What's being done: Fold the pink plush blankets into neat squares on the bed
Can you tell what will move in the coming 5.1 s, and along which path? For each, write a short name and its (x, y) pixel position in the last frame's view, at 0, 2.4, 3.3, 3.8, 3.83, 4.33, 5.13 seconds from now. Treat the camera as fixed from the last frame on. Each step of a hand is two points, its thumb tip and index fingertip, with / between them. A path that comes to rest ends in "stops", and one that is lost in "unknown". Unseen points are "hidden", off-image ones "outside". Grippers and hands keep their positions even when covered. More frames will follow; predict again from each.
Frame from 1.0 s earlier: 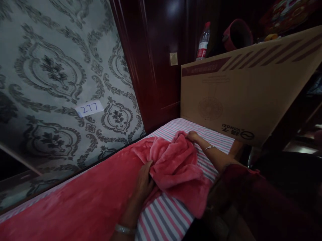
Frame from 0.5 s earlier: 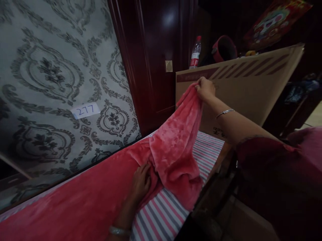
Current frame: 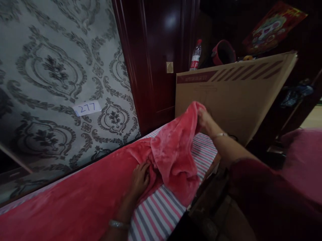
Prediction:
left hand: (147, 174)/(150, 164) (144, 174)/(144, 161) stops

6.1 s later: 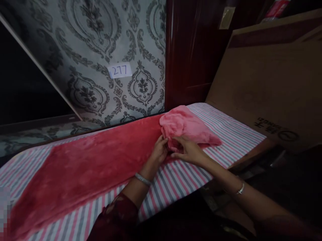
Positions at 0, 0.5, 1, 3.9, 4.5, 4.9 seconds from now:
pink plush blanket: (121, 153) (127, 148) (122, 154) hidden (141, 142) (159, 144)
left hand: (171, 139)/(170, 134) (172, 146)/(169, 139) (173, 147)/(173, 142) (177, 151)/(179, 143) (177, 155)/(182, 154) (119, 171)/(122, 165)
right hand: (173, 152)/(171, 140) (200, 94)/(197, 93) (176, 144)/(172, 145) unknown

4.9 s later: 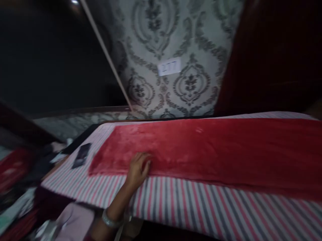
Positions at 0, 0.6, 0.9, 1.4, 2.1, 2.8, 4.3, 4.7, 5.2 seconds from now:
pink plush blanket: (201, 149) (201, 149) (180, 148) (166, 150) (160, 154) (153, 154) (196, 155) (184, 157) (178, 153)
left hand: (148, 161)/(151, 157) (92, 171)/(89, 168) (94, 168)/(95, 175) (96, 170)/(96, 173) (92, 172)/(94, 173) (76, 169)/(74, 172) (144, 182)/(147, 175) (120, 183)/(116, 169) (120, 175)/(123, 161)

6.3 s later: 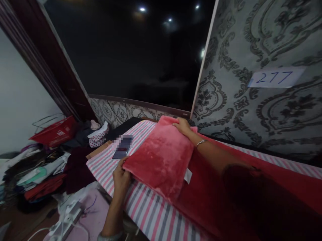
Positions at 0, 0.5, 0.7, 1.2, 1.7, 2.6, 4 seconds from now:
pink plush blanket: (206, 174) (228, 197) (233, 197) (246, 202) (289, 216) (289, 216) (281, 206)
left hand: (131, 169)/(132, 159) (173, 189)/(171, 173) (176, 191)/(177, 177) (185, 196)/(191, 186) (214, 224)/(217, 214) (231, 231)/(232, 227) (301, 207)/(291, 187)
right hand: (173, 126)/(174, 126) (196, 135)/(195, 138) (192, 137)/(192, 137) (200, 138)/(198, 132) (245, 200)/(233, 192) outside unknown

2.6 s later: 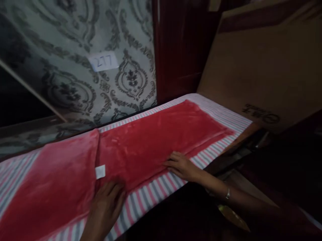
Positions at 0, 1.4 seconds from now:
pink plush blanket: (128, 157) (144, 146)
left hand: (123, 189)/(126, 184) (152, 138)/(149, 131)
right hand: (168, 166)/(163, 165) (229, 126)/(228, 126)

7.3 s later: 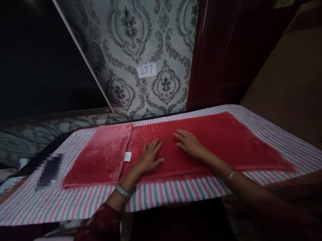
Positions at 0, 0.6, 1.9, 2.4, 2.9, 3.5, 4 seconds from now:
left hand: (162, 156)/(161, 141) (153, 148)/(151, 138) (162, 131)/(159, 125) (163, 130)/(160, 124) (167, 138)/(165, 129) (172, 160)/(175, 149) (163, 161)/(167, 154)
right hand: (177, 142)/(174, 133) (208, 132)/(208, 127) (220, 115)/(221, 112) (220, 114)/(223, 110) (179, 152)/(175, 140) (252, 146)/(254, 138) unknown

